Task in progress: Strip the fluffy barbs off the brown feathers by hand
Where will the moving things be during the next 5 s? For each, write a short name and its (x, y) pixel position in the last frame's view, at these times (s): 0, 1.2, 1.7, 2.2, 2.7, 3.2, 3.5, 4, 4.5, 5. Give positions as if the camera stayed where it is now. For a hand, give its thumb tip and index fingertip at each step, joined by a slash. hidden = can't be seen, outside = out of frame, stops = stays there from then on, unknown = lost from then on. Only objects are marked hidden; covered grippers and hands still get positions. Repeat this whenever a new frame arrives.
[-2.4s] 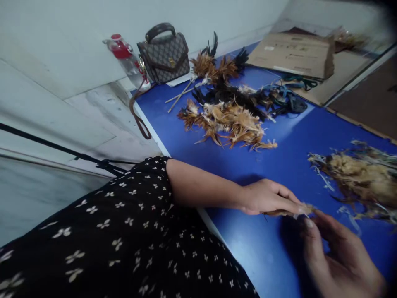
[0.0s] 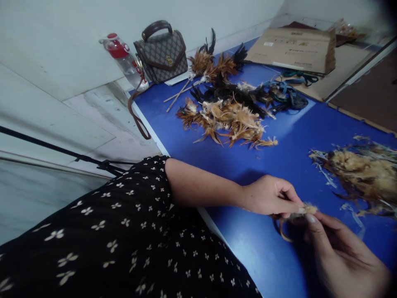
small bunch of brown feathers: (295, 216) (284, 232) (278, 232) (278, 233) (278, 235) (278, 237) (276, 245) (286, 244) (283, 228) (300, 220)
left hand: (318, 224)/(300, 209) (308, 240)/(301, 217) (305, 242)/(298, 221) (301, 242)/(299, 224) (303, 248)/(299, 227) (300, 246)/(300, 228) (304, 245)/(301, 238) (299, 248)/(302, 229) (304, 232)/(298, 216) (301, 227)/(296, 216)
right hand: (306, 220)/(314, 212) (314, 228)/(315, 218) (309, 228)/(314, 222) (316, 228)/(319, 219) (304, 236)/(304, 225) (306, 236)/(308, 226) (300, 245)/(302, 230) unknown

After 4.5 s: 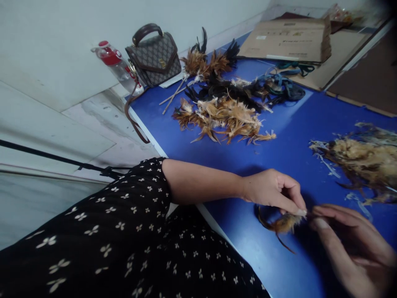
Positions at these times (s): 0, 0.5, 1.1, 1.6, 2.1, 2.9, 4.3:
small bunch of brown feathers: (286, 223) (303, 213) (307, 216) (304, 218) (304, 218) (293, 206) (280, 222)
left hand: (308, 225)/(300, 210) (305, 220)/(298, 210) (305, 212)/(301, 218) (306, 212)/(300, 216) (306, 212)/(302, 219) (298, 203)/(293, 197) (305, 219)/(293, 208)
right hand: (311, 226)/(315, 214) (305, 218)/(315, 209) (305, 219)/(314, 209) (307, 215)/(314, 203) (310, 220)/(324, 210) (314, 218)/(318, 217) (302, 216)/(308, 227)

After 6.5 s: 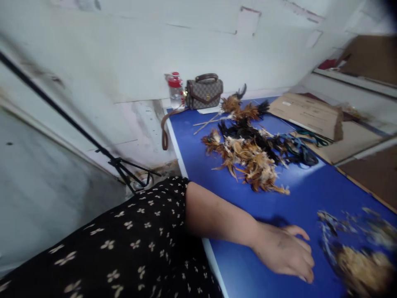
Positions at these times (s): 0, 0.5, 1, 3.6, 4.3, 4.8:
left hand: (305, 282)/(295, 289) (307, 280)/(305, 285) (315, 263)/(325, 271) (325, 297)/(316, 282) (338, 296)/(317, 277) (334, 285)/(316, 271)

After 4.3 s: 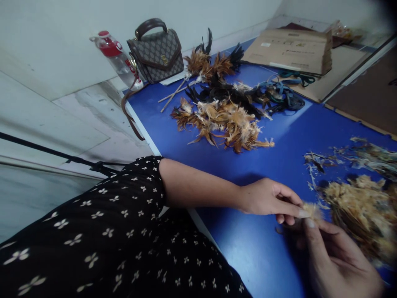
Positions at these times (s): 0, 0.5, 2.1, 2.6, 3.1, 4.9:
fluffy brown feather tuft: (309, 214) (313, 213) (305, 213) (294, 179) (308, 217) (298, 227)
left hand: (322, 227)/(304, 215) (319, 218)/(303, 210) (320, 221)/(307, 215) (302, 170)/(297, 177) (321, 219)/(315, 217) (317, 234)/(303, 231)
right hand: (303, 227)/(307, 222) (312, 224)/(317, 220) (297, 229)/(301, 221) unknown

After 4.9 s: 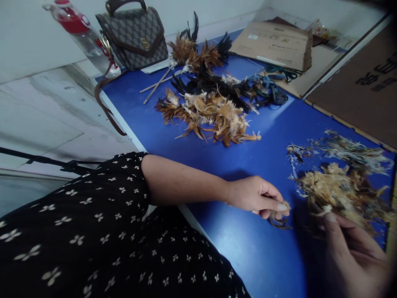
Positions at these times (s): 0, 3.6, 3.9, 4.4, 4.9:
fluffy brown feather tuft: (281, 212) (282, 211) (283, 207) (284, 197) (284, 202)
left hand: (297, 216)/(286, 215) (301, 213)/(282, 211) (303, 210)/(284, 210) (301, 188)/(289, 194) (301, 201)/(287, 206)

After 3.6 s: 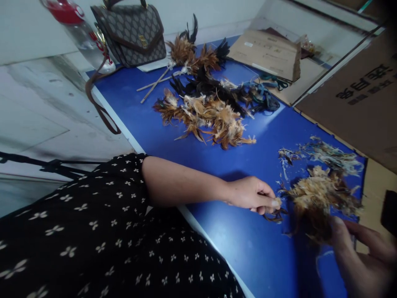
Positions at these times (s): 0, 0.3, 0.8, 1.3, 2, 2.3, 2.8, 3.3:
fluffy brown feather tuft: (275, 209) (275, 206) (277, 197) (277, 202) (268, 218) (269, 221) (270, 217) (277, 203)
left hand: (292, 211)/(274, 210) (293, 208)/(276, 208) (292, 189)/(281, 195) (292, 200)/(280, 205) (288, 225)/(272, 219) (284, 229)/(275, 221) (290, 222)/(276, 215) (289, 212)/(280, 207)

